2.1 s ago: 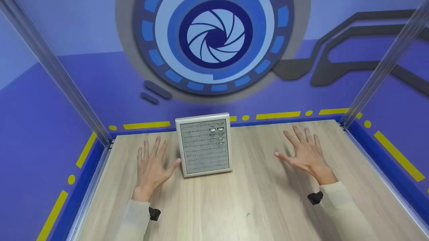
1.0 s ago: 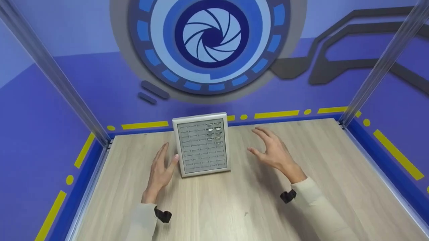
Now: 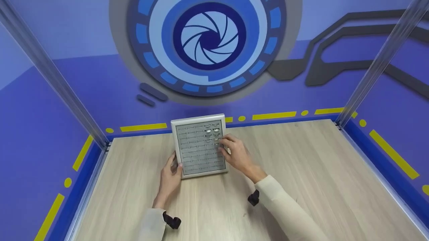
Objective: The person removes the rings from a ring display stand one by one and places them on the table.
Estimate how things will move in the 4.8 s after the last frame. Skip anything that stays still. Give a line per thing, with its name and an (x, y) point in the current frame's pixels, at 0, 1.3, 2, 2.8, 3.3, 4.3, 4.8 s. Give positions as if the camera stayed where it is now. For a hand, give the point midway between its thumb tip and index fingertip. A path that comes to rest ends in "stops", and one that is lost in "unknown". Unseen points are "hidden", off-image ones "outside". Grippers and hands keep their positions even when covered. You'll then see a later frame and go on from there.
thin silver ring: (217, 145) (216, 142) (227, 145) (241, 156) (244, 164) stops
right hand: (221, 147) (220, 147) (229, 149) (244, 160) (247, 165) stops

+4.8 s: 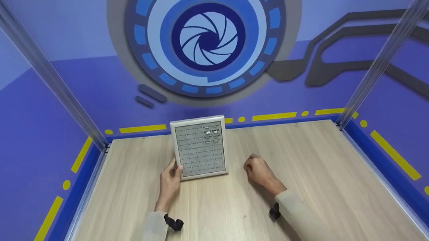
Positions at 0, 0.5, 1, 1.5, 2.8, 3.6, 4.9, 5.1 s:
gold ring: (216, 141) (216, 141) (216, 141) (216, 141) (216, 140) (217, 141) (245, 150) (247, 152)
right hand: (247, 168) (241, 155) (230, 146) (220, 143) (219, 142) (221, 145) (248, 155) (250, 158)

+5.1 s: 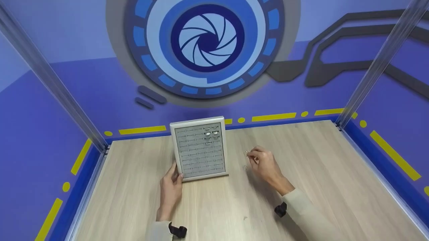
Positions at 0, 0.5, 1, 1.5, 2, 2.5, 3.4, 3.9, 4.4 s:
gold ring: (247, 153) (250, 156) (251, 162) (252, 165) (251, 166) (251, 167) hidden hidden hidden
right hand: (250, 159) (253, 161) (254, 164) (255, 168) (255, 169) (255, 169) (243, 151) (231, 145) (221, 141)

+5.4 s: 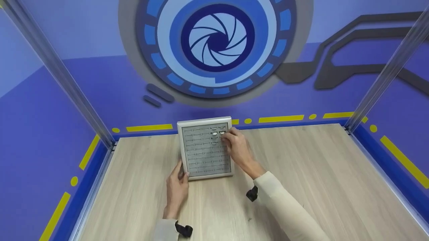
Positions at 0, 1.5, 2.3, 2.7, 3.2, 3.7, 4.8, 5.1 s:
dark metal ring: (222, 137) (226, 138) (238, 141) (245, 145) (255, 149) (260, 154) (264, 165) (264, 166)
right hand: (225, 140) (229, 143) (241, 145) (249, 149) (257, 154) (263, 160) (267, 169) (267, 169)

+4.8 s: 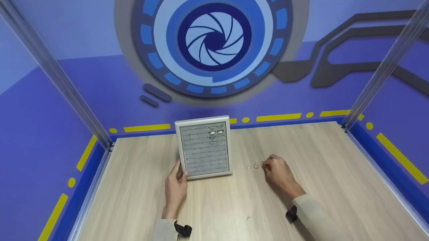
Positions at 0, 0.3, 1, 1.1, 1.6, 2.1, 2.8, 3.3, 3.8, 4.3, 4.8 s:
right hand: (265, 168) (265, 168) (266, 168) (266, 168) (260, 157) (245, 144) (230, 137) (223, 135) stops

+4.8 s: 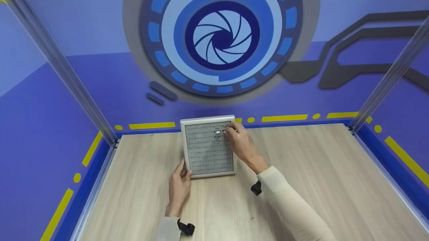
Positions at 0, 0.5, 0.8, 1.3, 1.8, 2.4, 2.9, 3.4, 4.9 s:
wide shiny silver ring: (225, 131) (224, 131) (224, 131) (236, 136) (246, 144) (252, 158) (253, 164) (254, 169) (254, 173)
right hand: (228, 133) (228, 134) (230, 135) (239, 140) (247, 149) (254, 161) (255, 169) (256, 174) (256, 176)

